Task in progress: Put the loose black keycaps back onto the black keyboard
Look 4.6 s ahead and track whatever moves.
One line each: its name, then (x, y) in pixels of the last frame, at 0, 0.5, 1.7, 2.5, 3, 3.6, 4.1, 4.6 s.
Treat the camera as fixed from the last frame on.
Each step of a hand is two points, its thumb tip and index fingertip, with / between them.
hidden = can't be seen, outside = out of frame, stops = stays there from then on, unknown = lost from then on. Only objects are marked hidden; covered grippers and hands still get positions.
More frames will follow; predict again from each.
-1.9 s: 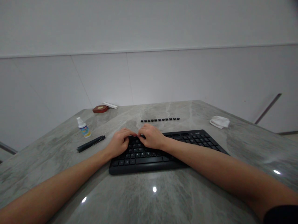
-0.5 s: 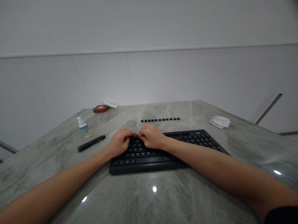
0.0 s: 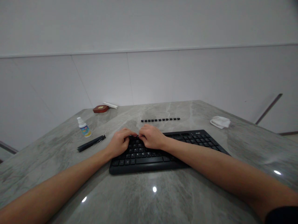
left hand: (126, 138)/(137, 137) (126, 139)/(137, 137) (125, 140)/(137, 140) (126, 140)/(138, 141) (126, 141)/(139, 141) (127, 141)/(140, 140) (127, 141)/(141, 140) (130, 141)/(139, 143)

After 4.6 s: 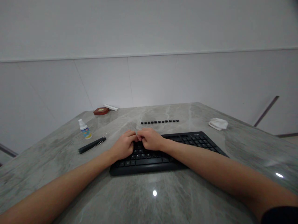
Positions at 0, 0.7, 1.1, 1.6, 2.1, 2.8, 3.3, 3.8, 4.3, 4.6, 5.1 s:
black keycap: (142, 123) (142, 123) (142, 123) (142, 123) (143, 124) (144, 132) (147, 134) (144, 137) stops
left hand: (131, 143)/(139, 144) (136, 139)/(136, 132) (138, 131)/(135, 124) (140, 124)/(140, 123) (142, 127)/(143, 127) (143, 136)/(143, 139) (140, 138)/(142, 140) (135, 140)/(143, 140) (137, 141)/(144, 141) (139, 143)/(144, 140) (140, 142)/(145, 137)
right hand: (144, 139)/(141, 142) (143, 139)/(140, 141) (142, 139)/(140, 141) (142, 139)/(140, 141) (143, 139)/(141, 142) (145, 132)/(142, 131) (149, 137)/(145, 136) (148, 139)/(145, 140) (146, 141)/(144, 141) stops

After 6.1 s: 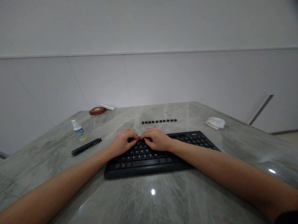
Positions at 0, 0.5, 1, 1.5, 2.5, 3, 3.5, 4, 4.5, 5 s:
black keycap: (143, 123) (143, 123) (143, 123) (143, 123) (143, 123) (143, 123) (142, 122) (141, 123) (141, 132) (142, 130)
left hand: (137, 139)/(138, 141) (138, 140)/(139, 142) (138, 139)/(138, 141) (138, 140)/(138, 143) (139, 141)/(140, 144) (144, 148)/(143, 136) (143, 143)/(140, 132) (143, 143)/(141, 134) (143, 143)/(142, 137) (143, 143)/(142, 138)
right hand: (145, 139)/(140, 141) (146, 139)/(140, 141) (146, 139)/(140, 141) (146, 139)/(140, 141) (149, 140)/(140, 139) (150, 127)/(145, 125) (142, 125)/(141, 122) (143, 124)/(140, 123) (142, 133)/(140, 132) (143, 133)/(142, 132)

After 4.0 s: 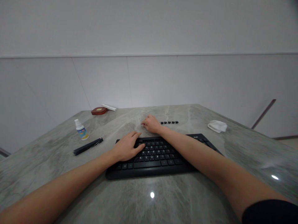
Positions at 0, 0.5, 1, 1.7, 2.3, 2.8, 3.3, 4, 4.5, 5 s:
black keycap: (142, 124) (143, 133) (144, 132) (142, 138) (144, 140) (144, 139) (144, 143) (143, 139) stops
left hand: (145, 144)/(143, 135) (144, 145)/(143, 138) (144, 144)/(143, 139) (139, 143)/(143, 141) (144, 145)/(145, 143) (142, 145)/(144, 144) (143, 144)/(142, 145) (137, 141)/(142, 141) stops
right hand: (144, 125)/(141, 124) (144, 134)/(141, 133) (145, 134)/(144, 133) (147, 141)/(141, 138) (145, 144)/(142, 138) (150, 142)/(142, 137) (146, 145)/(142, 141) (146, 140)/(145, 139) stops

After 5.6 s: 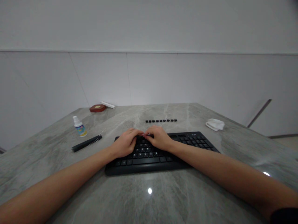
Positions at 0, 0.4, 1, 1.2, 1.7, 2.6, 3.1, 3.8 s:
right hand: (145, 137)/(144, 138) (145, 137)/(144, 139) (153, 135)/(146, 135) (153, 137)/(146, 137) (156, 137)/(151, 135) (153, 140)/(150, 142) (155, 137)/(150, 136) (153, 120)/(149, 118)

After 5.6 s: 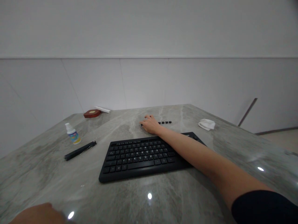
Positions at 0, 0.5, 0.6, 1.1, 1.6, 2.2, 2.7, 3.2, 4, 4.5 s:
black keycap: (142, 125) (141, 126) (141, 126) hidden hidden (141, 135) (142, 135) (141, 140) stops
right hand: (143, 126)/(142, 125) (143, 126)/(141, 126) (143, 126)/(141, 126) (142, 127)/(142, 128) (143, 146)/(140, 144) (143, 137)/(143, 133) (143, 137)/(142, 130) (144, 141)/(142, 140) (143, 141)/(142, 143) (148, 140)/(141, 143)

